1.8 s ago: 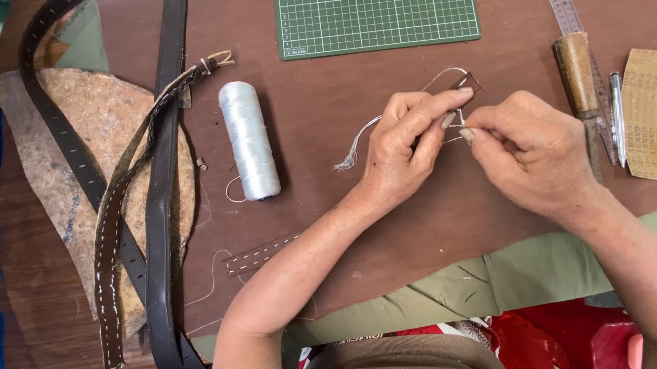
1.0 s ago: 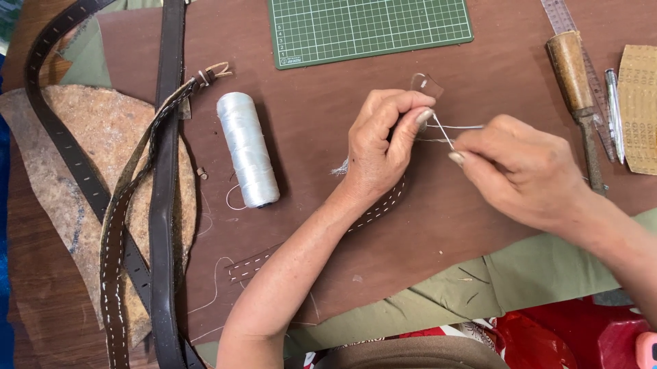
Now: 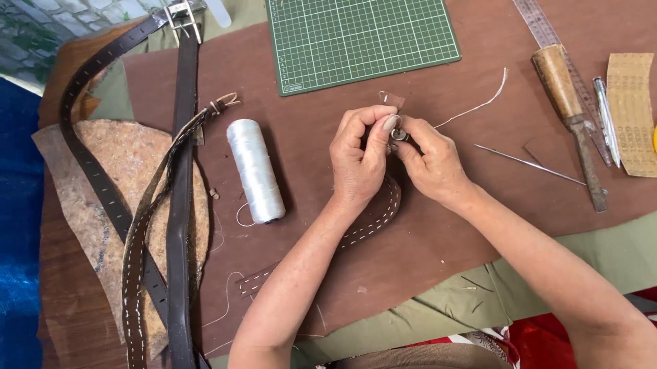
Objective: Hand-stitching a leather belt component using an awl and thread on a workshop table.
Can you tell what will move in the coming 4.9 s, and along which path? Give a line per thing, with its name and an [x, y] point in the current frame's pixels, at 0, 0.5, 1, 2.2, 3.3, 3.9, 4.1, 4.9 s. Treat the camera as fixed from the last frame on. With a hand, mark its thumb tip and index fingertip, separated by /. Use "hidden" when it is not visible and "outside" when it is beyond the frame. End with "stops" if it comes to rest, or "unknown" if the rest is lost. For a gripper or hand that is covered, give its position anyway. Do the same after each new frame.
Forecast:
brown leather strap with white stitching: [392, 210] [395, 210] [399, 218] [413, 235] [418, 238] [413, 245] [404, 245] [414, 243]
wooden-handled stitching awl: [399, 136] [409, 145] [416, 162] [443, 199] [451, 219] [456, 242] [454, 198] [466, 209]
length of white thread: [467, 111] [475, 110] [470, 127] [474, 155] [470, 158] [432, 169] [435, 232] [436, 164]
left hand: [389, 117]/[390, 106] [392, 115]/[388, 95] [398, 116]/[405, 118] [427, 137]/[434, 141] [431, 142]/[437, 143] [425, 138]/[432, 138] [427, 140]/[433, 145] [415, 138]/[419, 146]
right hand: [393, 142]/[392, 123] [394, 152]/[393, 135] [399, 169]/[399, 150] [427, 200]/[448, 183] [455, 197]/[434, 193] [458, 213]/[431, 212] [449, 199]/[446, 185] [464, 197]/[450, 197]

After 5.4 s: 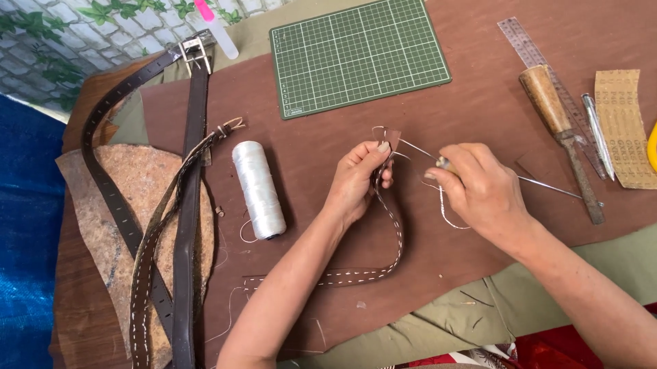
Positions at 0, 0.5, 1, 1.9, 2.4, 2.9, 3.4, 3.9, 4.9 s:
brown leather strap with white stitching: [399, 254] [378, 234] [366, 232] [364, 231] [366, 232] [364, 227] [367, 233] [363, 228] [363, 227]
wooden-handled stitching awl: [443, 163] [410, 171] [388, 211] stops
length of white thread: [441, 200] [379, 158] [405, 171] [406, 172] [396, 169] [408, 167] [401, 171] stops
left hand: [385, 144]/[387, 148] [354, 128]/[359, 129] [358, 134]/[362, 130] [360, 135]/[362, 132] [361, 138]/[362, 135] [359, 135]/[359, 136] [362, 139]/[364, 136] [358, 135]/[359, 133] [358, 134]/[360, 132]
right hand: [432, 168]/[444, 152] [393, 176]/[396, 161] [390, 136]/[387, 132] [401, 110]/[399, 117] [379, 138]/[377, 138] [398, 110]/[392, 119] [388, 129]/[387, 130] [394, 130]/[391, 130] [402, 123]/[409, 107]

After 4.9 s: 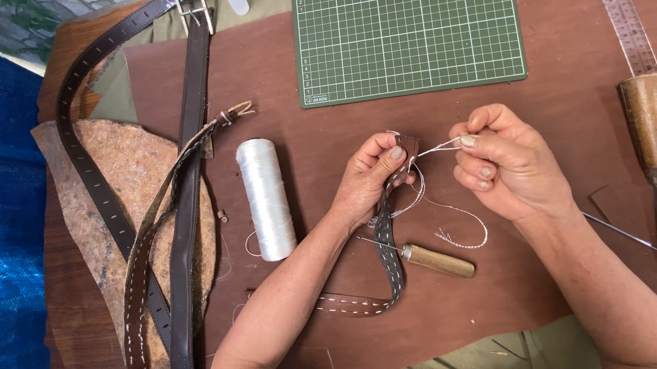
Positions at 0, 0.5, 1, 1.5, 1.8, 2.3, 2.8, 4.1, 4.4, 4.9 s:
length of white thread: [452, 207] [453, 208] [450, 208] [449, 208] [448, 208] [448, 207] [447, 208] [517, 155] [547, 151] [546, 155]
left hand: [400, 151]/[402, 146] [401, 151]/[401, 146] [399, 151]/[402, 145] [399, 150]/[401, 146] [400, 151]/[401, 145] [399, 151]/[402, 144] [401, 151]/[402, 145] [397, 143]/[401, 137] [400, 147]/[402, 139] [431, 181]/[422, 171]
right hand: [462, 146]/[478, 128] [471, 126]/[446, 131] [447, 161]/[443, 138] [445, 155]/[446, 153] [454, 143]/[455, 149] [446, 158]/[442, 132] [453, 160]/[447, 161] [580, 124]/[576, 98] [449, 160]/[439, 119] [431, 155]/[429, 161]

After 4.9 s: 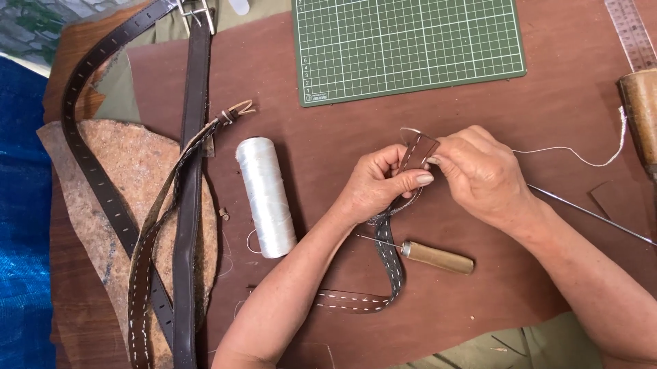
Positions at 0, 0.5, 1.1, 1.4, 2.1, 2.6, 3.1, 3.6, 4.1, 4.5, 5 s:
wooden-handled stitching awl: [427, 255] [427, 255] [427, 255] [427, 255] [450, 228] [468, 207] [472, 210] [473, 211] [467, 217] stops
length of white thread: [544, 150] [541, 150] [540, 150] [521, 152] [460, 145] [525, 152] stops
left hand: [430, 178]/[422, 167] [431, 182]/[423, 157] [429, 173]/[423, 165] [396, 144]/[397, 142] [390, 140]/[398, 141] [398, 149]/[407, 142] [405, 153]/[411, 140] [407, 154]/[398, 146] [405, 153]/[397, 126] [409, 156]/[403, 129] [408, 155]/[407, 133]
right hand: [429, 151]/[428, 157] [442, 142]/[431, 143] [437, 157]/[432, 158] [428, 183]/[433, 178] [460, 175]/[442, 174] [441, 165]/[426, 157] [438, 165]/[427, 156] [435, 167]/[426, 157] [434, 165]/[424, 150] [433, 168]/[424, 151] [430, 170]/[420, 152]

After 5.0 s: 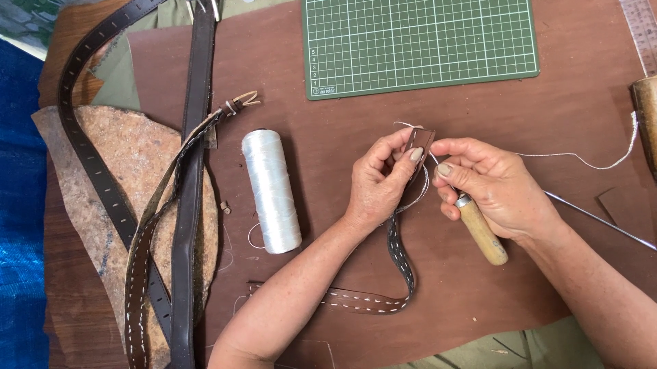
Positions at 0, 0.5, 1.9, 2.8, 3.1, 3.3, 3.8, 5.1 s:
brown leather strap with white stitching: [404, 266] [417, 266] [429, 270] [423, 288] [446, 326] [456, 336] [459, 344] [446, 336]
wooden-handled stitching awl: [476, 220] [477, 220] [440, 172] [440, 207] [482, 262] [511, 279] hidden [467, 266]
length of white thread: [539, 155] [540, 155] [536, 155] [560, 180] [605, 208] [622, 219] [627, 224] [614, 239]
left hand: [417, 154]/[417, 132] [423, 159]/[425, 149] [426, 163]/[428, 154] [426, 187]/[440, 189] [457, 250]/[476, 254] [474, 267]/[487, 276] [489, 299]/[492, 295] [454, 246]/[466, 253]
right hand: [439, 170]/[429, 152] [440, 168]/[431, 152] [445, 173]/[433, 160] [439, 197]/[436, 183] [474, 239]/[466, 227] [518, 258]/[490, 260] [507, 261]/[490, 286] [477, 248]/[479, 236]

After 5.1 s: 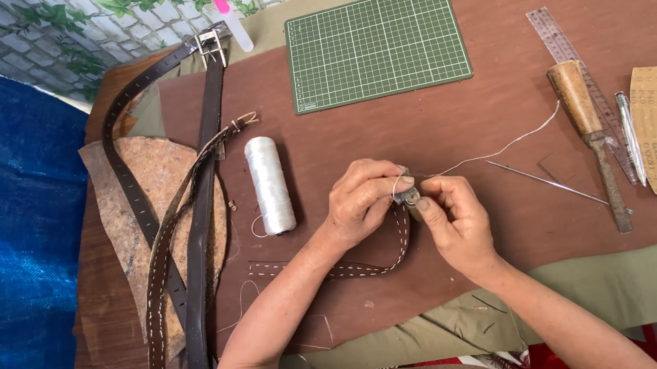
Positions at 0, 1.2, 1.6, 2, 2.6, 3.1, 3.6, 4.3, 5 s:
brown leather strap with white stitching: [401, 254] [407, 261] [410, 255] [342, 250] [404, 262] [409, 258] [348, 251] [404, 262] [412, 250]
length of white thread: [498, 153] [467, 164] [461, 157] [460, 153] [463, 162] [461, 161] [455, 154] [462, 160] [459, 153]
left hand: [398, 184]/[407, 186] [426, 201]/[404, 229] [429, 204]/[402, 231] [429, 202]/[403, 228] [421, 194]/[403, 225] [424, 201]/[410, 231] [419, 205]/[413, 228] [434, 216]/[430, 226] [431, 204]/[434, 222]
right hand: [426, 196]/[428, 187] [435, 210]/[453, 239] [438, 216]/[455, 250] [443, 220]/[455, 252] [436, 205]/[454, 241] [437, 204]/[460, 238] [435, 209]/[446, 243] [441, 202]/[441, 240] [440, 201]/[434, 236]

